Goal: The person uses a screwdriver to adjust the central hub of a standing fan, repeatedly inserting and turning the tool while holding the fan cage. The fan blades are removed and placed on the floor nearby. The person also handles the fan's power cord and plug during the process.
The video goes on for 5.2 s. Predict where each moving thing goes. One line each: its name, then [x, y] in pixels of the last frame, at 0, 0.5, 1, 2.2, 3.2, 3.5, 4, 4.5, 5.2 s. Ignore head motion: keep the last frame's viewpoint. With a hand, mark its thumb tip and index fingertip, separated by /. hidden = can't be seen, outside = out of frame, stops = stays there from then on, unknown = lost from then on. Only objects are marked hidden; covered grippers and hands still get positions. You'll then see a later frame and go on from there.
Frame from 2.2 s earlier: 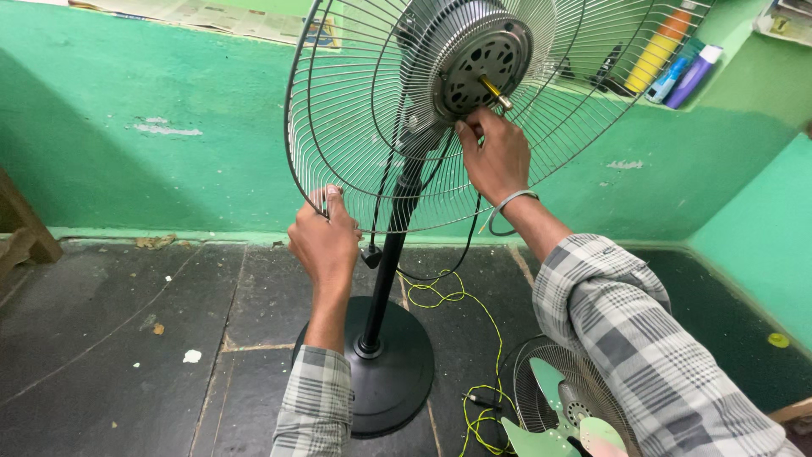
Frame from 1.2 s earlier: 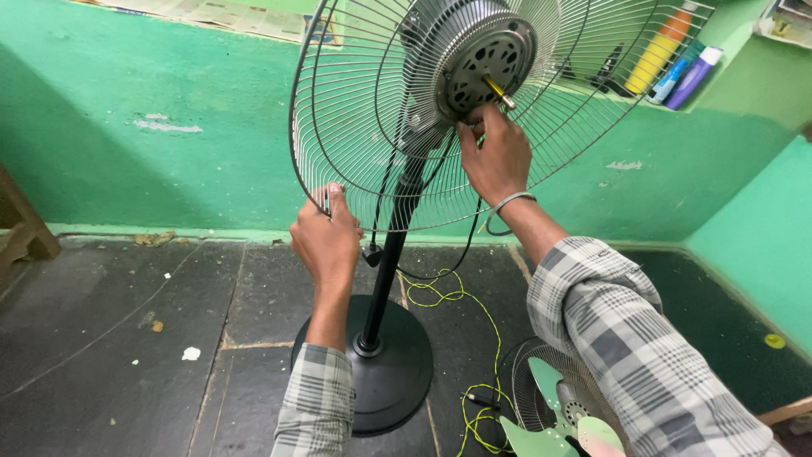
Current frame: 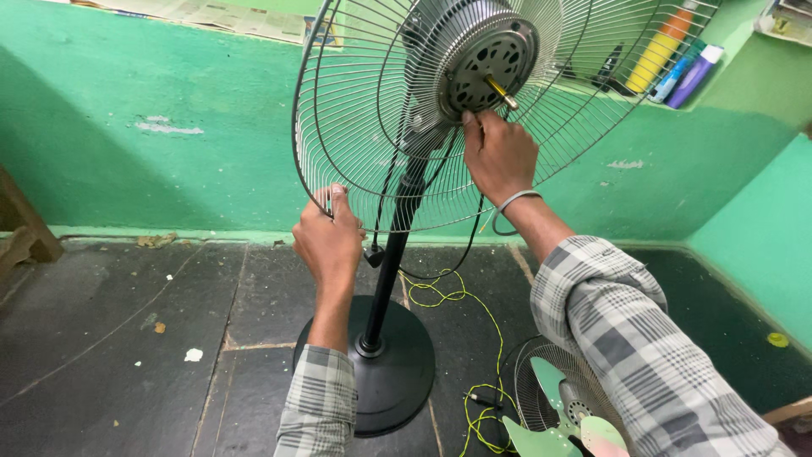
black-handled screwdriver: [485, 400] [485, 400] [485, 400] [485, 400] [485, 400] [485, 400] [484, 391] [484, 395] [464, 371]
standing fan head with rear wire cage: [486, 67] [485, 67] [485, 69] [486, 67] [643, 137] stops
left hand: [339, 187]/[345, 198] [340, 189]/[347, 198] [340, 187]/[346, 196] [339, 185]/[346, 194] [405, 250]/[387, 260] [481, 314]/[468, 310] [452, 367]/[442, 364] [432, 391]/[422, 392] [456, 393]/[452, 362]
right hand: [467, 118]/[473, 132] [462, 129]/[477, 128] [463, 134]/[478, 126] [465, 120]/[474, 132] [523, 318]/[528, 335] [509, 374]/[524, 386] [486, 400]/[483, 391] [480, 393]/[479, 386] [465, 374]/[458, 360]

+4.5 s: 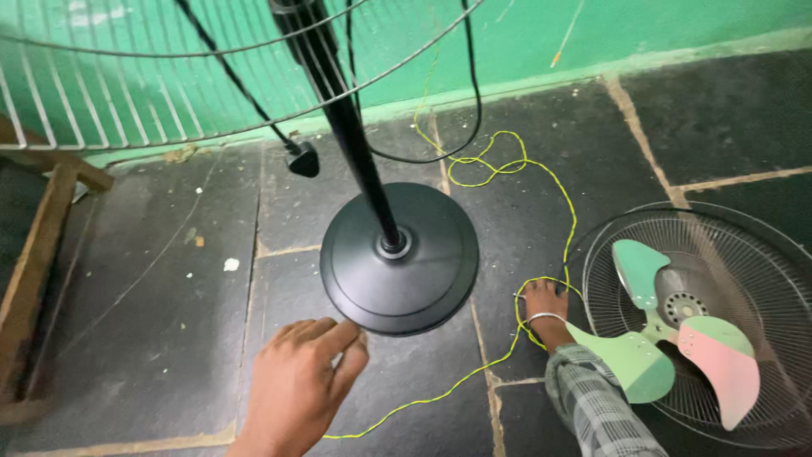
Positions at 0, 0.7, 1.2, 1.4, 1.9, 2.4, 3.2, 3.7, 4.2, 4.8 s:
black-handled screwdriver: [534, 298] [453, 299] [446, 435] [455, 440] [450, 401] [392, 421] [400, 390] [401, 407] [397, 385] [423, 381]
left hand: [360, 346]/[349, 346] [378, 358]/[375, 314] outside/[409, 447] outside/[422, 454] [415, 434]/[409, 419] outside/[345, 455] [358, 399]/[353, 414] [375, 402]/[368, 431] [373, 377]/[358, 387] [369, 390]/[354, 384]
right hand: [528, 297]/[529, 288] [452, 304]/[445, 284] [441, 404]/[441, 373] [456, 417]/[458, 388] [442, 386]/[451, 350] [390, 394]/[387, 364] [409, 392]/[382, 363] [403, 420]/[380, 384] [410, 400]/[379, 372] [425, 375]/[418, 370]

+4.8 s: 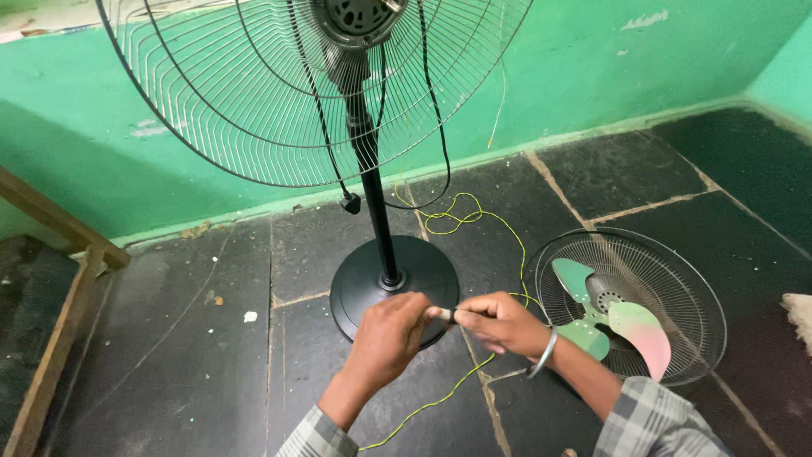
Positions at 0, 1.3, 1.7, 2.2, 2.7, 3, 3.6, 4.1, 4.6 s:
black-handled screwdriver: [458, 316] [455, 299] [455, 297] [464, 312] [462, 309] [463, 309] [464, 312] [466, 312] [472, 308]
left hand: [432, 314]/[421, 316] [422, 294]/[430, 315] [420, 293]/[431, 310] [432, 301]/[435, 317] [432, 296]/[431, 314] [434, 298]/[437, 294] [436, 297]/[436, 269] [437, 295]/[442, 282] [446, 296]/[452, 281]
right hand: [457, 319]/[450, 323] [462, 312]/[467, 286] [463, 311]/[469, 284] [458, 321]/[459, 298] stops

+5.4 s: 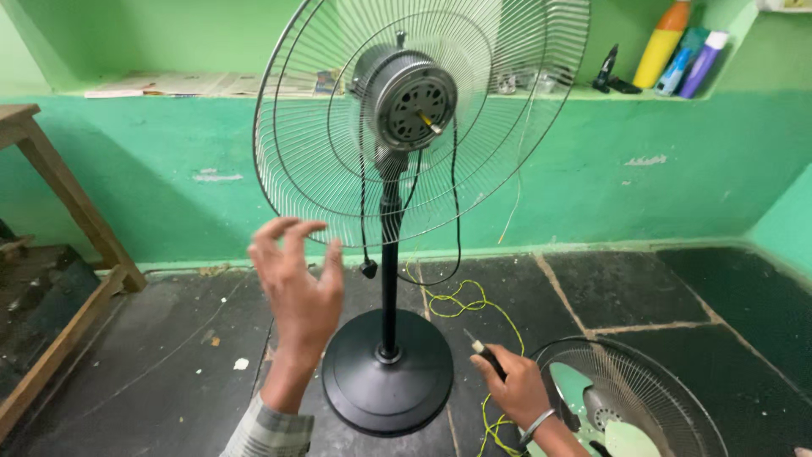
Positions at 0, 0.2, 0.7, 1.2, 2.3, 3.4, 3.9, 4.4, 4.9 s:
black-handled screwdriver: [486, 355] [490, 346] [487, 226] [440, 144] [418, 143] [420, 138] [406, 139] [414, 139] [417, 137]
standing fan head with rear wire cage: [416, 107] [416, 107] [403, 109] stops
left hand: [338, 244]/[322, 228] [312, 260]/[292, 212] [326, 247]/[287, 196] [326, 246]/[279, 193] [334, 241]/[288, 190] [333, 243]/[289, 192] stops
right hand: [475, 359]/[483, 350] [478, 348]/[484, 337] [471, 229]/[480, 218] [425, 147]/[441, 138] [406, 147]/[417, 133] [410, 142]/[427, 135] [399, 143]/[413, 131] [399, 146]/[423, 138] [401, 146]/[429, 127]

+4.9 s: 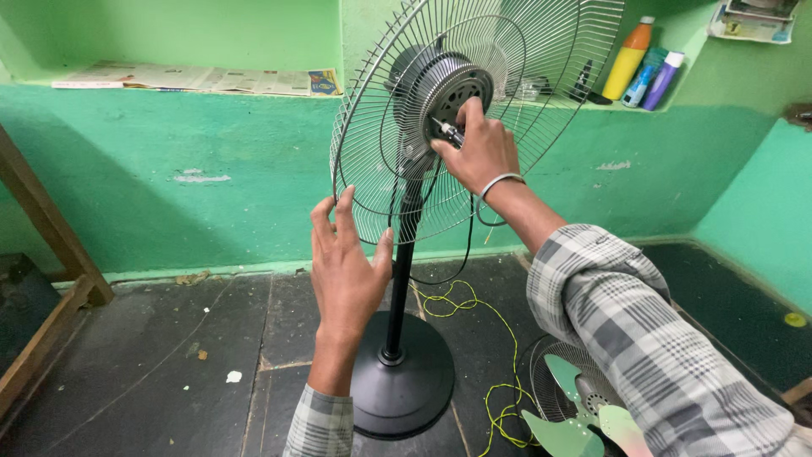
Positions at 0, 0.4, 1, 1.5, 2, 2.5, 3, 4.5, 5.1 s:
left hand: [388, 234]/[349, 187] [387, 234]/[349, 187] [383, 232]/[339, 187] [388, 229]/[332, 179] stops
right hand: [437, 141]/[464, 124] [437, 138]/[460, 129] [441, 139]/[461, 137] [442, 130]/[465, 138] [442, 127]/[465, 142] [436, 140]/[460, 127] [440, 139]/[461, 125] [440, 124]/[458, 137] [440, 124]/[459, 142]

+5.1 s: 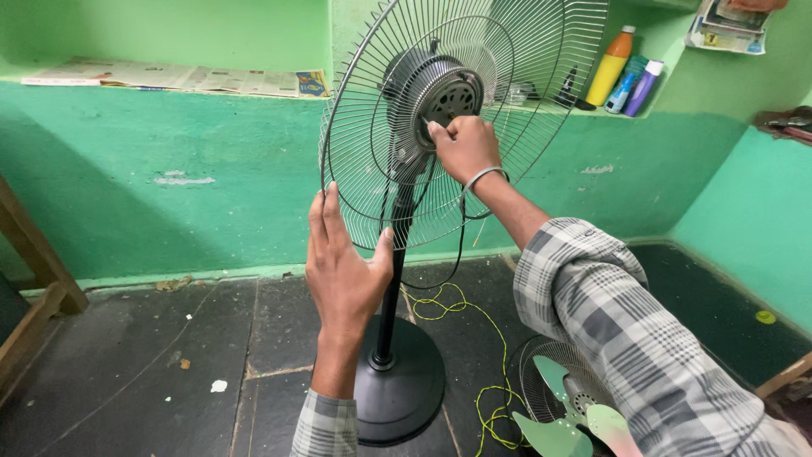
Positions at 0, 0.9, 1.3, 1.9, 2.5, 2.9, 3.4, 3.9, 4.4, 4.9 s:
left hand: [386, 232]/[326, 183] [383, 233]/[321, 183] [379, 231]/[320, 185] [381, 231]/[321, 186] [379, 231]/[322, 186] [380, 231]/[322, 186] [373, 225]/[323, 187] [340, 227]/[316, 204] [346, 233]/[325, 205] [344, 236]/[321, 211]
right hand: [431, 128]/[450, 146] [431, 138]/[453, 138] [432, 143]/[450, 134] [428, 142]/[452, 140] [429, 130]/[451, 139] [432, 139]/[454, 138] [431, 142]/[449, 129] [429, 138]/[450, 134] [428, 130]/[447, 132] [429, 132]/[448, 141]

